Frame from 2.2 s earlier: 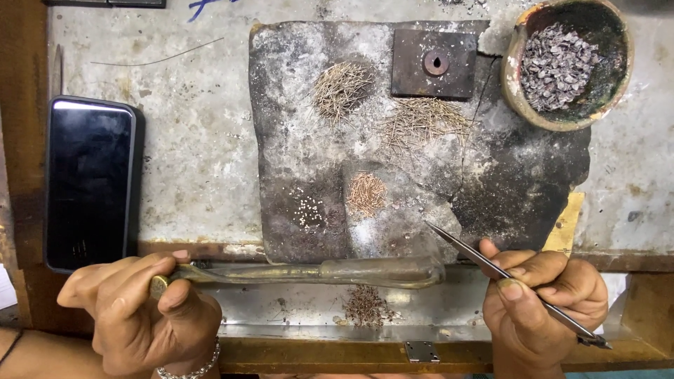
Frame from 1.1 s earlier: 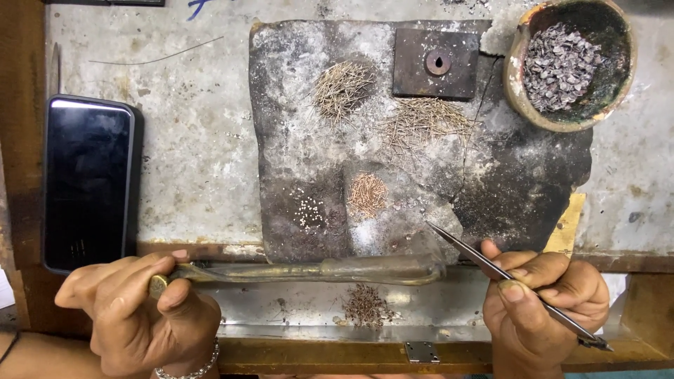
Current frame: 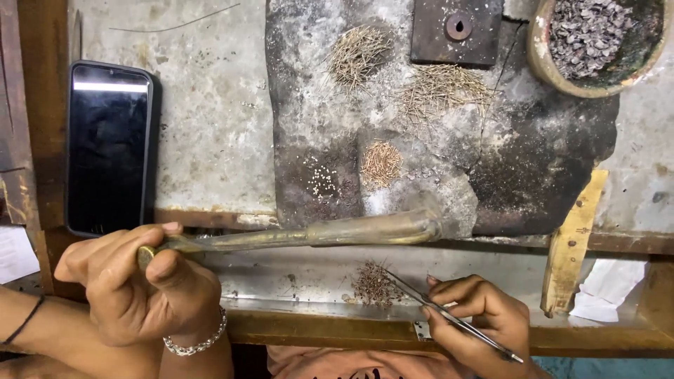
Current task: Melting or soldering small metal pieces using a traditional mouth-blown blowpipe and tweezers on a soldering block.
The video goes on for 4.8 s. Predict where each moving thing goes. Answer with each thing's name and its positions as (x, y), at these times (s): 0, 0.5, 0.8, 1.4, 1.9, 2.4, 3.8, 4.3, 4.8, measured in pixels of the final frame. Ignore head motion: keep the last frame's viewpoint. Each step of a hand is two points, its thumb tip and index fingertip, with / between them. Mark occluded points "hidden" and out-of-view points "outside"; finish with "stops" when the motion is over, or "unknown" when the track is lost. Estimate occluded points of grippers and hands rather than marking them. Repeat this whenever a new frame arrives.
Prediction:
brass blowpipe torch: (293, 238) (281, 236) (278, 231) (268, 229) (270, 229) (261, 228) (260, 227) (286, 219) (297, 230)
steel tweezers: (451, 316) (595, 310) (582, 230) (573, 174) (579, 183) (507, 212) (535, 221) (544, 286) (534, 256)
left hand: (159, 259)/(155, 241) (159, 256)/(157, 247) (152, 252)/(151, 244) (139, 248)/(142, 242) (140, 247)/(144, 241) (130, 249)/(135, 242) (127, 254)/(132, 241) (159, 240)/(161, 236) (172, 245)/(170, 229)
right hand: (428, 311)/(450, 321) (564, 310)/(628, 313) (531, 230)/(595, 232) (536, 168)/(587, 156) (539, 185)/(613, 182) (458, 197)/(503, 221) (495, 220)/(511, 241) (528, 293)/(581, 309) (525, 259)/(567, 270)

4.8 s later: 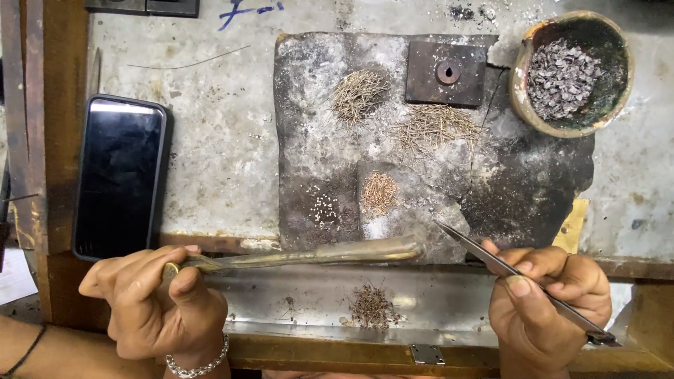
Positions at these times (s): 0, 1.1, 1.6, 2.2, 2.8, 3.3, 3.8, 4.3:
brass blowpipe torch: (299, 257) (305, 267) (308, 265) (308, 264) (295, 262) (279, 263) (275, 259) (272, 255)
steel tweezers: (523, 281) (520, 279) (522, 279) (523, 279) (525, 280) (537, 309) (507, 367) (557, 254)
left hand: (182, 273)/(178, 256) (186, 275)/(182, 263) (191, 275)/(185, 261) (192, 272)/(186, 258) (173, 272)/(172, 260) (163, 277)/(159, 269) (159, 279)/(156, 273) (154, 274)/(150, 268)
right hand: (515, 284)/(554, 295) (514, 284)/(548, 290) (515, 282)/(552, 289) (515, 282)/(549, 290) (516, 283)/(550, 290) (517, 314)/(550, 311) (478, 366)/(505, 354) (529, 248)/(588, 258)

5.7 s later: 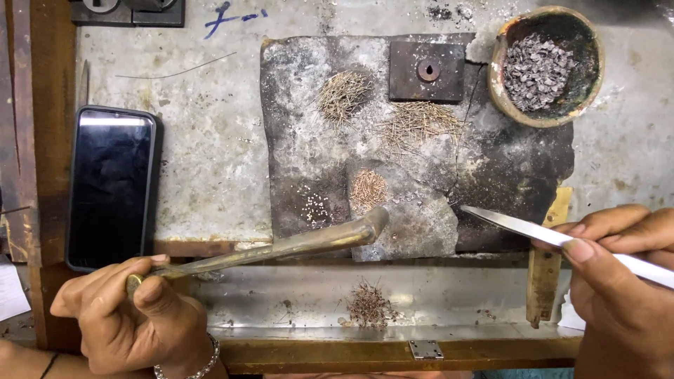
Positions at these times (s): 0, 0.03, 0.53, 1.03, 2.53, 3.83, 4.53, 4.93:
brass blowpipe torch: (263, 254) (263, 253) (264, 255) (283, 251) (271, 252) (282, 261) (286, 271) (283, 276)
steel tweezers: (574, 244) (573, 245) (563, 259) (491, 302) (526, 279) (498, 272) (501, 272) (498, 277)
left hand: (146, 279)/(144, 271) (145, 279)/(143, 271) (146, 279)/(145, 274) (166, 278)/(159, 264) (158, 276)/(155, 269) (167, 277)/(164, 261) (169, 281)/(161, 271) (163, 286)/(158, 273)
right hand: (578, 241)/(606, 245) (574, 238)/(601, 246) (562, 253)/(604, 268) (490, 324)/(530, 329) (511, 271)/(555, 297) (495, 279)/(526, 287) (506, 280)/(533, 278) (507, 284)/(531, 285)

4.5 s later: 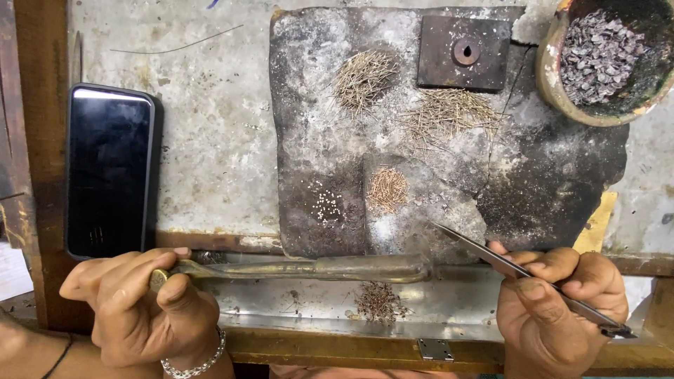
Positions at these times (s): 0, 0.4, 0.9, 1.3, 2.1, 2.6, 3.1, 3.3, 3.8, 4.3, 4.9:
brass blowpipe torch: (298, 271) (294, 275) (297, 275) (297, 275) (297, 275) (286, 274) (274, 260) (268, 260) (262, 238) (247, 228) (239, 230)
steel tweezers: (532, 280) (527, 284) (526, 284) (526, 284) (527, 284) (527, 284) (532, 292) (506, 340) (492, 367) (426, 333) (451, 349)
left hand: (173, 281)/(166, 266) (167, 286)/(162, 267) (168, 286)/(163, 270) (170, 286)/(165, 268) (170, 285)/(165, 265) (158, 288)/(152, 270) (145, 278)/(140, 261) (140, 282)/(141, 271) (130, 275)/(133, 261) (112, 270)/(119, 256) (104, 277)/(117, 264)
right hand: (536, 289)/(570, 291) (537, 293)/(565, 297) (532, 290)/(562, 297) (534, 292)/(562, 296) (534, 293)/(563, 298) (534, 293)/(563, 298) (542, 300)/(568, 302) (483, 348)/(520, 346) (463, 369)/(507, 378) (408, 327)/(428, 335) (434, 347)/(460, 354)

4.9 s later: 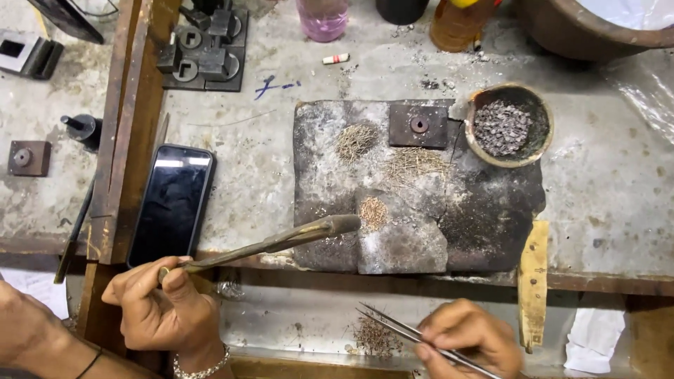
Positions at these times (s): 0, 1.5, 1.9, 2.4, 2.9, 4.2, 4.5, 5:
brass blowpipe torch: (263, 245) (297, 267) (304, 266) (291, 268) (291, 267) (303, 272) (296, 270) (284, 261)
steel tweezers: (427, 341) (458, 299) (463, 304) (488, 296) (486, 304) (486, 303) (484, 303) (474, 299)
left hand: (171, 267)/(174, 266) (203, 266)/(201, 265) (215, 265)/(211, 258) (202, 270)/(197, 267) (202, 272)/(198, 267) (208, 273)/(205, 266) (201, 272)/(198, 268) (188, 270)/(188, 266)
right hand: (414, 341)/(434, 344) (456, 319)/(479, 313) (459, 321)/(485, 320) (490, 308)/(526, 322) (481, 307)/(495, 355) (480, 311)/(507, 317) (476, 311)/(502, 315) (472, 312)/(494, 313)

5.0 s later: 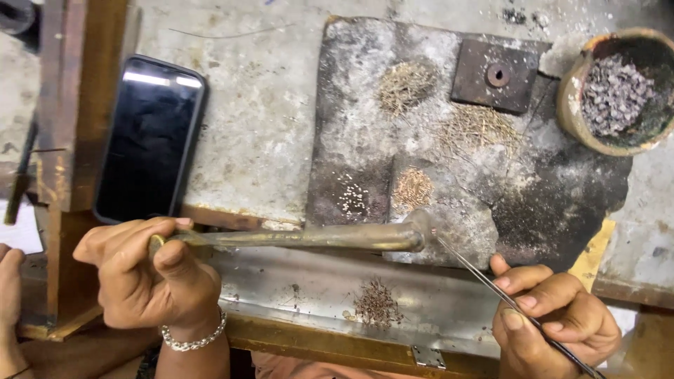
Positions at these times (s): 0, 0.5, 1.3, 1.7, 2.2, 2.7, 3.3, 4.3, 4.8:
brass blowpipe torch: (295, 238) (285, 217) (328, 240) (324, 241) (326, 241) (328, 241) (329, 241) (301, 233) (297, 229)
steel tweezers: (516, 307) (533, 314) (532, 314) (530, 316) (532, 318) (535, 320) (535, 322) (527, 314) (524, 312)
left hand: (169, 245)/(170, 233) (145, 238)/(152, 231) (210, 236)/(209, 227) (209, 240)/(206, 226) (210, 238)/(207, 226) (214, 239)/(207, 226) (215, 240)/(208, 228) (184, 239)/(178, 224) (176, 238)/(172, 225)

